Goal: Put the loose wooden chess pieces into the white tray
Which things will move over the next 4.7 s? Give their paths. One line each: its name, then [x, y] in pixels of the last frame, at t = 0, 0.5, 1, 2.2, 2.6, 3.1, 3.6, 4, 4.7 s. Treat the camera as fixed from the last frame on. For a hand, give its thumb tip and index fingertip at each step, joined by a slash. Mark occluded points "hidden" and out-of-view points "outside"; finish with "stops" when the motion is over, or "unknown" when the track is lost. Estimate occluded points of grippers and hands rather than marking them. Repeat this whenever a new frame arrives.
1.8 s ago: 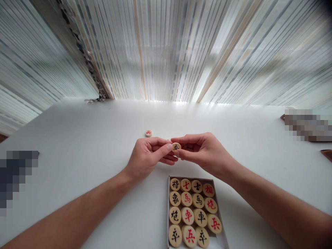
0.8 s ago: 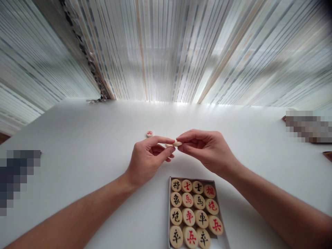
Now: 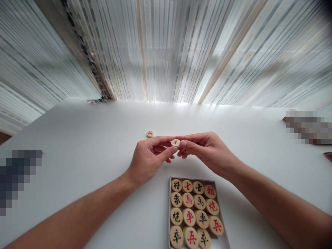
round wooden chess piece with black 卒: [175, 142] [176, 141] [175, 143] [178, 148] [178, 148] [175, 144] [179, 152] [188, 164] [220, 192]
left hand: [180, 148]/[178, 139] [178, 143]/[182, 140] [179, 147]/[178, 136] [183, 156]/[181, 144] [184, 158]/[184, 147] [178, 150]/[175, 145] [176, 156]/[179, 158] [181, 167]/[188, 167] [185, 173]/[190, 173]
right hand: [178, 145]/[171, 139] [179, 145]/[174, 139] [176, 145]/[179, 150] [175, 156]/[177, 155] [174, 152]/[178, 157] [175, 151]/[171, 148] [173, 164]/[175, 153] [181, 173]/[179, 164] [217, 203]/[216, 189]

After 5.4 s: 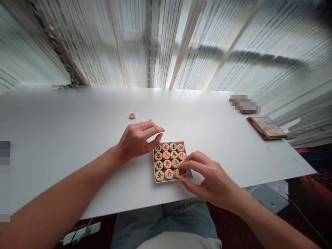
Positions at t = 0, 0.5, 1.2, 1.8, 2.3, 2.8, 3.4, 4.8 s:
left hand: [159, 134]/[164, 133] [158, 132]/[162, 132] [123, 105]/[126, 103] [131, 111]/[133, 109] [151, 125]/[150, 118] [158, 129]/[158, 124] [158, 125]/[154, 125] [159, 127]/[157, 126]
right hand: [182, 178]/[178, 172] [184, 174]/[180, 171] [171, 107]/[169, 110] [166, 117]/[163, 117] [166, 118]/[163, 118] [157, 123]/[157, 125] [154, 126]/[154, 125] [157, 128]/[158, 126]

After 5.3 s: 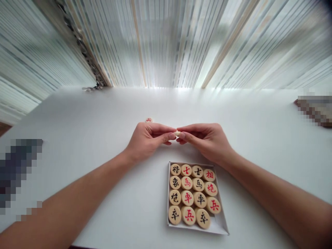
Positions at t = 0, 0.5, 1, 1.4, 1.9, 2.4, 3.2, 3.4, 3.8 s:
left hand: [180, 138]/[178, 131] [182, 138]/[180, 133] [181, 140]/[180, 133] [180, 136]/[180, 131] [180, 136]/[178, 127] [184, 147]/[186, 135] [181, 143]/[184, 132] [181, 144]/[186, 135] [182, 147]/[184, 135]
right hand: [177, 139]/[175, 131] [177, 138]/[174, 134] [176, 141]/[175, 135] [179, 138]/[176, 136] [178, 141]/[174, 133] [175, 144]/[181, 142] [176, 148]/[180, 141] [176, 147]/[179, 142] [176, 143]/[179, 144]

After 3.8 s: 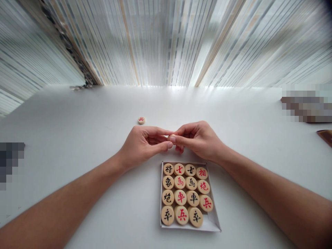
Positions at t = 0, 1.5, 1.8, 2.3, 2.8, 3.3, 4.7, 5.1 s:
left hand: [175, 147]/[177, 135] [173, 140]/[171, 130] [172, 139]/[170, 129] [173, 137]/[171, 131] [176, 143]/[175, 131] [174, 146]/[177, 136] [179, 147]/[176, 139] [173, 140]/[169, 134]
right hand: [168, 143]/[172, 144] [169, 135]/[168, 130] [169, 142]/[166, 130] [171, 133]/[167, 138] [168, 144]/[167, 137] [168, 142]/[172, 141] [170, 142]/[171, 142] [170, 141]/[167, 135]

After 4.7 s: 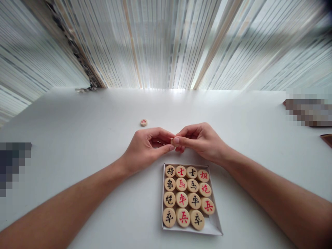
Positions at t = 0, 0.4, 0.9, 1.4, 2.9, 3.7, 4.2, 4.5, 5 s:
round wooden chess piece with black 卒: [174, 141] [170, 137] [178, 142] [224, 228] [211, 219] stops
round wooden chess piece with red 兵: [144, 122] [144, 122] [144, 122] [144, 122] [144, 122] [153, 126] [161, 129] [167, 135] [167, 134]
left hand: [181, 149]/[178, 141] [175, 142]/[171, 136] [171, 141]/[171, 137] [167, 138]/[171, 136] [167, 138]/[172, 135] [143, 121]/[143, 116] [164, 132]/[167, 128] [172, 139]/[171, 128] [172, 138]/[170, 131]
right hand: [172, 144]/[173, 144] [172, 144]/[169, 137] [175, 152]/[168, 139] [227, 242]/[220, 228] [223, 235]/[211, 224] [185, 116]/[183, 119] [174, 128]/[172, 130] [165, 140]/[166, 130] [169, 138]/[169, 134]

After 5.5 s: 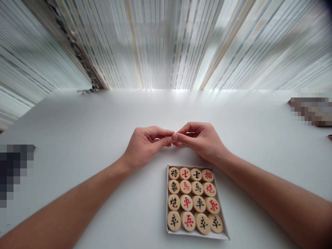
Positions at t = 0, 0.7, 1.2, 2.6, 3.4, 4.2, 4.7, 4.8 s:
right hand: [173, 139]/[177, 138] [172, 140]/[175, 137] [173, 140]/[173, 135] [175, 143]/[174, 133] [173, 136]/[178, 136] [173, 141]/[175, 137] [175, 143]/[173, 132] [174, 143]/[172, 131]

